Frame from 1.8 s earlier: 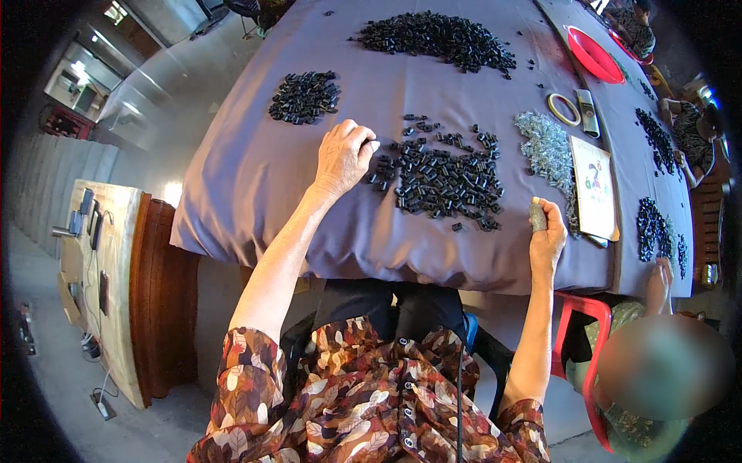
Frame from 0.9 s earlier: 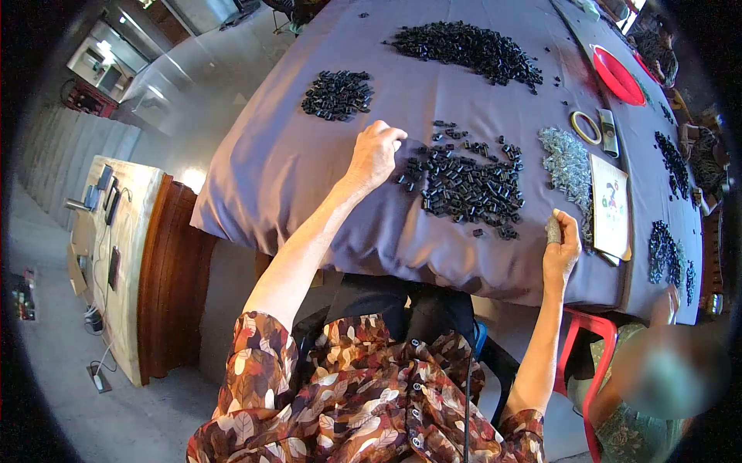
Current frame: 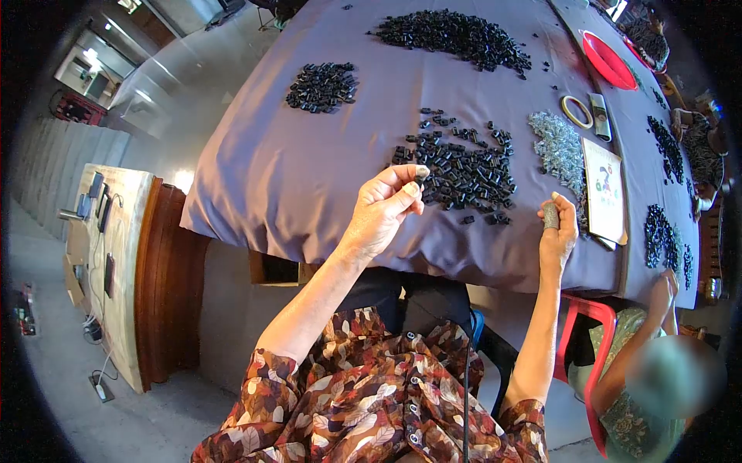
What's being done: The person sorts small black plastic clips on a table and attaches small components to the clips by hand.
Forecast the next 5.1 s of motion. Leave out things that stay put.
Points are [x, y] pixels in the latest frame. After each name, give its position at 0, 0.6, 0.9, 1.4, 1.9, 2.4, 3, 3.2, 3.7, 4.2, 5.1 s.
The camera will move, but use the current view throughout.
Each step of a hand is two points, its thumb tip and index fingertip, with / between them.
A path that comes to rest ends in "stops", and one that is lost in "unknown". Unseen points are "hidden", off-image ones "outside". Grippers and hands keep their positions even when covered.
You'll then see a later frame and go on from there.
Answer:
small black plastic clip: [420, 184] [414, 199] [413, 202] [414, 205] [412, 202] [412, 204] [414, 206] [414, 206] [416, 206] [413, 203] [449, 227]
left hand: [414, 185]/[424, 172] [409, 206]/[416, 195] [409, 205]/[415, 197] [410, 207]/[416, 198] [408, 205]/[415, 197] [407, 205]/[413, 196] [408, 206]/[413, 197] [409, 207]/[414, 197] [410, 206]/[414, 202] [406, 203]/[412, 196] [443, 228]/[449, 219]
right hand: [551, 207]/[553, 196] [551, 205]/[551, 202] [553, 207]/[552, 207] [551, 208]/[553, 202] [542, 216]/[540, 204] [445, 237]/[437, 217] [442, 241]/[434, 218] [441, 238]/[435, 218] [458, 228]/[458, 213] [514, 234]/[510, 218] [465, 241]/[469, 225]

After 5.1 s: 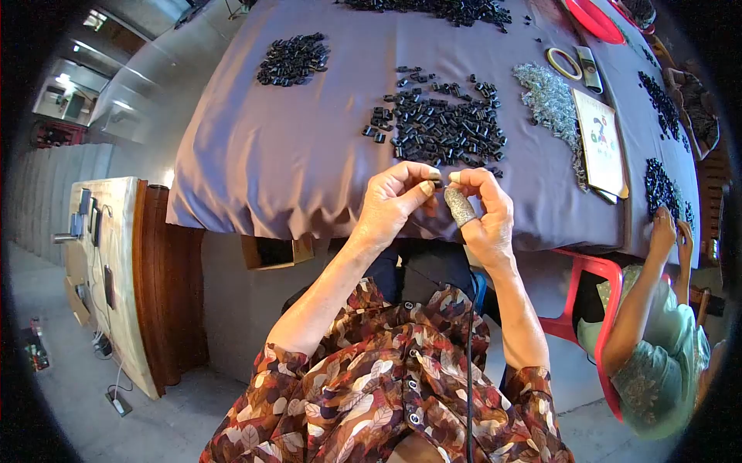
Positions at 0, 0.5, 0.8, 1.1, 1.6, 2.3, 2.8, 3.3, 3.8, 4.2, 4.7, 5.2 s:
small black plastic clip: [437, 184] [432, 190] [429, 192] [424, 193] stops
left hand: [431, 186]/[435, 176] [426, 187]/[429, 177] [425, 189]/[429, 184] [423, 198]/[425, 185] [420, 199]/[426, 187] [421, 201]/[421, 186] stops
right hand: [456, 198]/[458, 180] [447, 211]/[444, 191] [440, 213]/[436, 196] [439, 209]/[436, 195] [461, 198]/[461, 186] [468, 196]/[465, 179] [481, 193]/[482, 179] [476, 201]/[475, 185] [486, 201]/[482, 184] [485, 202]/[481, 183] [478, 204]/[476, 188] [481, 207]/[482, 190]

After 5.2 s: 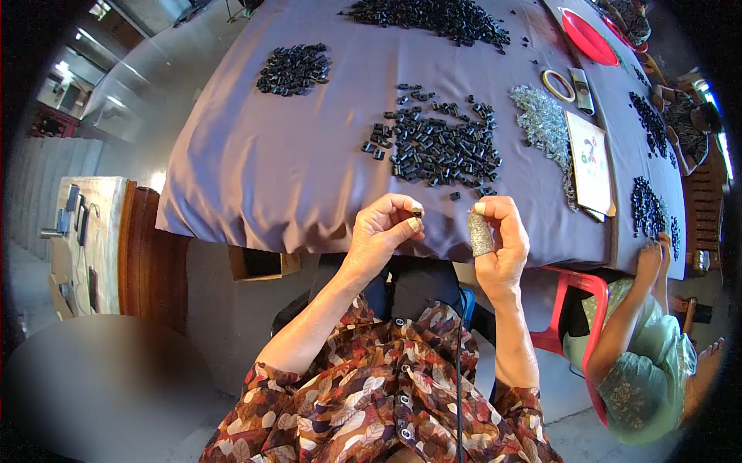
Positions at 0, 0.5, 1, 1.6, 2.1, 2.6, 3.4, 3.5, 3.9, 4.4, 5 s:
small black plastic clip: [419, 214] [417, 210] [418, 210] [418, 212] [418, 211] [418, 211] [419, 213] [420, 212] [412, 206] [381, 185] [374, 175]
left hand: [418, 221]/[418, 209] [416, 216]/[417, 206] [416, 214]/[416, 204] [416, 216]/[416, 206] [415, 215]/[417, 207] [416, 216]/[416, 208] [416, 215]/[417, 208] [415, 215]/[418, 205] [406, 211]/[413, 197] [375, 190]/[382, 177] [372, 182]/[373, 164]
right hand: [478, 228]/[480, 211] [485, 224]/[484, 209] [474, 231]/[473, 214] [471, 231]/[467, 213] [473, 228]/[467, 207] [471, 228]/[468, 211] [455, 237]/[451, 221] [453, 239]/[448, 221] [483, 234]/[480, 213] [487, 233]/[482, 212] [475, 214]/[473, 201]

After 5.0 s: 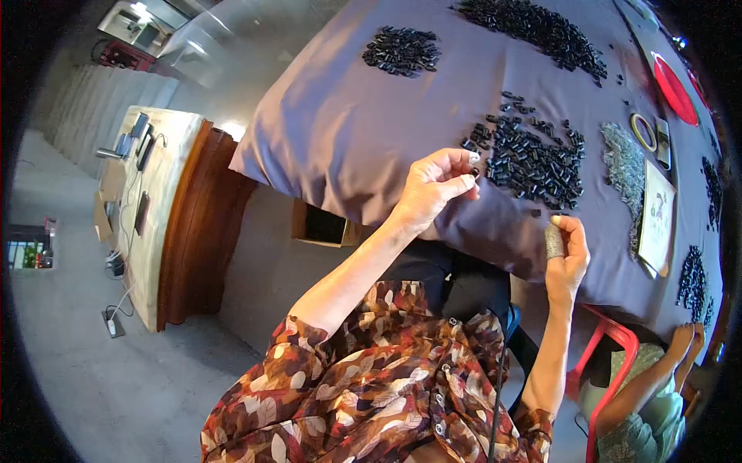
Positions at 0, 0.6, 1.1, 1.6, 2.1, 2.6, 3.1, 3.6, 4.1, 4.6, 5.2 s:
small black plastic clip: [474, 172] [508, 208] [509, 212] [501, 201] [502, 186] stops
left hand: [471, 179]/[476, 162] [504, 212]/[508, 201] [505, 215]/[511, 204] [499, 205]/[503, 195] [498, 188]/[504, 177] stops
right hand: [553, 237]/[555, 224] [524, 232]/[526, 212] [524, 232]/[525, 212] [512, 222]/[514, 203] [565, 170]/[564, 158] [565, 132]/[553, 120] [562, 131]/[558, 123] [563, 130]/[559, 119] [556, 129]/[547, 118] [558, 132]/[560, 125] [566, 136]/[559, 124]

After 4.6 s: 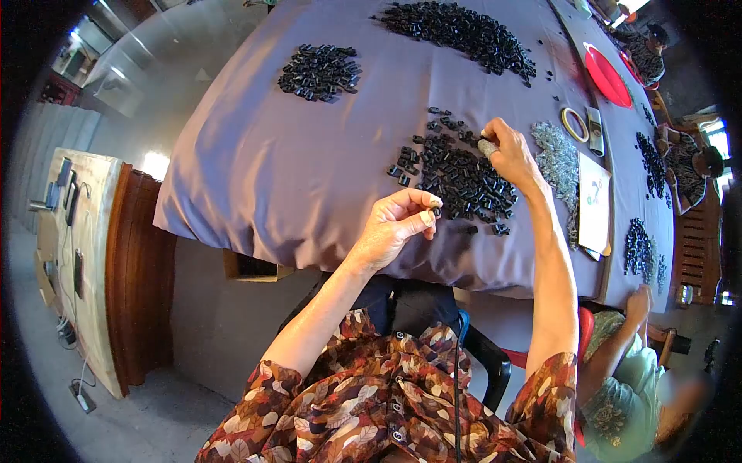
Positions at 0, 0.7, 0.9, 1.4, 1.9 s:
small black plastic fragment: hidden [484, 147] [486, 140] [527, 171] hidden
right hand: [486, 143]/[489, 136] [496, 147]/[487, 135] [498, 141]/[489, 127] [535, 178]/[533, 173] [641, 113]/[633, 111]

